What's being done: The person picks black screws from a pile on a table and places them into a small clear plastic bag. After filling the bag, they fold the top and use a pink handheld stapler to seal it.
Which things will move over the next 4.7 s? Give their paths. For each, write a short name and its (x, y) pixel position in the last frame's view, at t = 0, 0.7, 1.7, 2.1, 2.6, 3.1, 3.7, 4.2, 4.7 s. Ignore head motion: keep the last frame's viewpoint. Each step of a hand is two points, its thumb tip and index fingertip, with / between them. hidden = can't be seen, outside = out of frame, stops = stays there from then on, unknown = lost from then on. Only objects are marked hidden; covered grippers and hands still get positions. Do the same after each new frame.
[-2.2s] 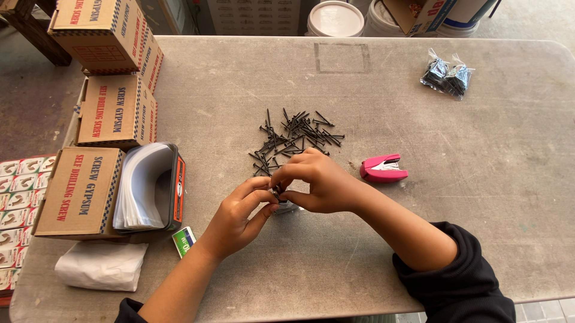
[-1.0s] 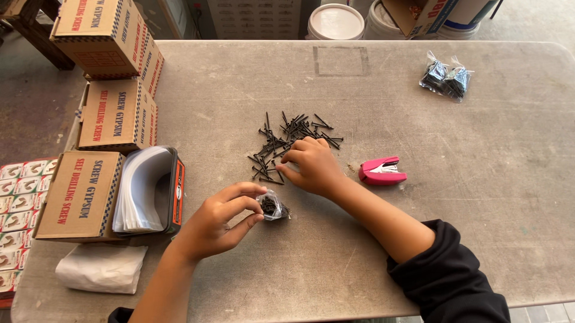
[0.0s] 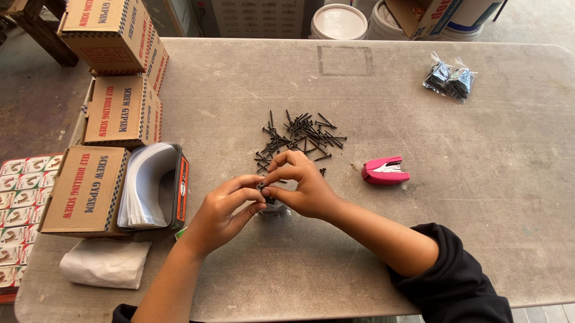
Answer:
small clear plastic bag of screws: (273, 203) (271, 205) (266, 206) (266, 203) (265, 202) (269, 207) (265, 211) (269, 207) (270, 207)
small bunch of black screws: hidden hidden hidden hidden (278, 183) (261, 189) hidden hidden hidden
left hand: (264, 203)/(264, 203) (269, 208)/(268, 207) (254, 216)/(255, 214) (258, 211)/(257, 209) (259, 214)/(261, 212) (260, 214)/(262, 212) (262, 215)/(265, 213) stops
right hand: (265, 191)/(265, 187) (278, 202)/(282, 200) (274, 178)/(276, 173) (281, 176)/(282, 168) (290, 184)/(290, 177) (262, 190)/(259, 184) (269, 206)/(270, 203) (275, 204)/(275, 203) (278, 203)/(272, 205)

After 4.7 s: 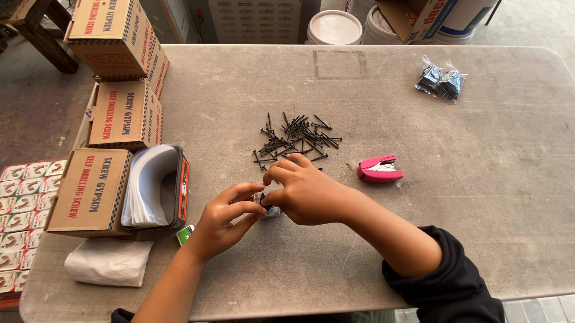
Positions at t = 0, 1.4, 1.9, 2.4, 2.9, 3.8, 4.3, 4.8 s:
small clear plastic bag of screws: (269, 205) (268, 201) (266, 203) (266, 202) (266, 203) (268, 205) (264, 201) (279, 213)
left hand: (261, 213)/(264, 214) (258, 212)/(260, 210) (256, 212)/(262, 208) (255, 211)/(261, 207) (254, 210)/(260, 207) (258, 206)/(261, 204) (260, 207)/(262, 205) (288, 228)/(282, 186)
right hand: (276, 202)/(270, 203) (262, 187)/(257, 179) (280, 152)/(278, 147) (277, 163)/(276, 162) (287, 170)/(279, 165) (258, 187)/(254, 187) (274, 211)/(266, 206) (274, 224)/(277, 211)

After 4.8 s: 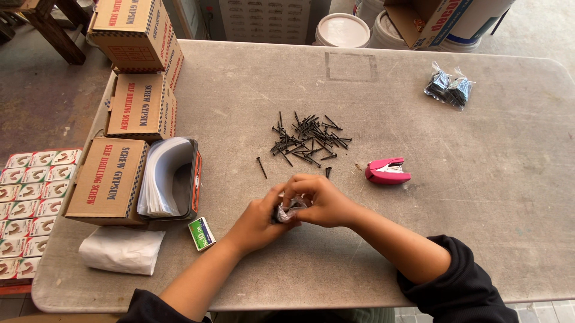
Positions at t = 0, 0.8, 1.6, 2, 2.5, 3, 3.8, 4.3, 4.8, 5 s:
small clear plastic bag of screws: (289, 209) (314, 212) (322, 225) (327, 219) (329, 209) (319, 200) stops
left hand: (298, 225)/(293, 183) (323, 231)/(317, 200) (318, 222)/(311, 220) (318, 213)/(306, 208) (318, 213)/(310, 199) (316, 184)/(318, 174) (311, 183)/(314, 181) (313, 185)/(313, 179) (307, 182)/(312, 182) (303, 181)/(310, 182)
right hand: (285, 220)/(288, 207) (348, 216)/(352, 200) (344, 236)/(341, 227) (345, 215)/(349, 212) (348, 209)/(354, 208) (327, 211)/(326, 165) (332, 181)/(335, 182) (327, 189)/(329, 182) (329, 188)/(331, 188) (334, 187)/(329, 188)

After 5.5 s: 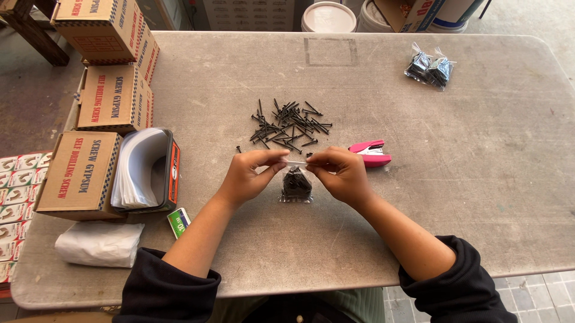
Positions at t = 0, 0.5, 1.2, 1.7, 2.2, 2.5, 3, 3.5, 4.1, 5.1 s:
pink handheld stapler: (370, 154) (370, 154) (370, 154) (370, 154) (355, 145) (356, 148) (328, 158) (308, 162) stops
left hand: (285, 164)/(290, 155) (279, 173)/(285, 170) (288, 171)/(292, 169) (295, 167)/(293, 166) (291, 168)/(290, 169) (291, 167)/(289, 168) (292, 168)/(290, 168) (296, 174)/(292, 173) (295, 176)/(296, 174) (295, 177)/(291, 170)
right hand: (309, 166)/(310, 160) (311, 176)/(304, 174) (309, 169)/(308, 169) (346, 160)/(345, 146) (359, 165)/(363, 152) (364, 170)/(365, 153) (342, 183)/(344, 163) (318, 187)/(325, 171) (317, 186)/(325, 165) (314, 190)/(315, 156)

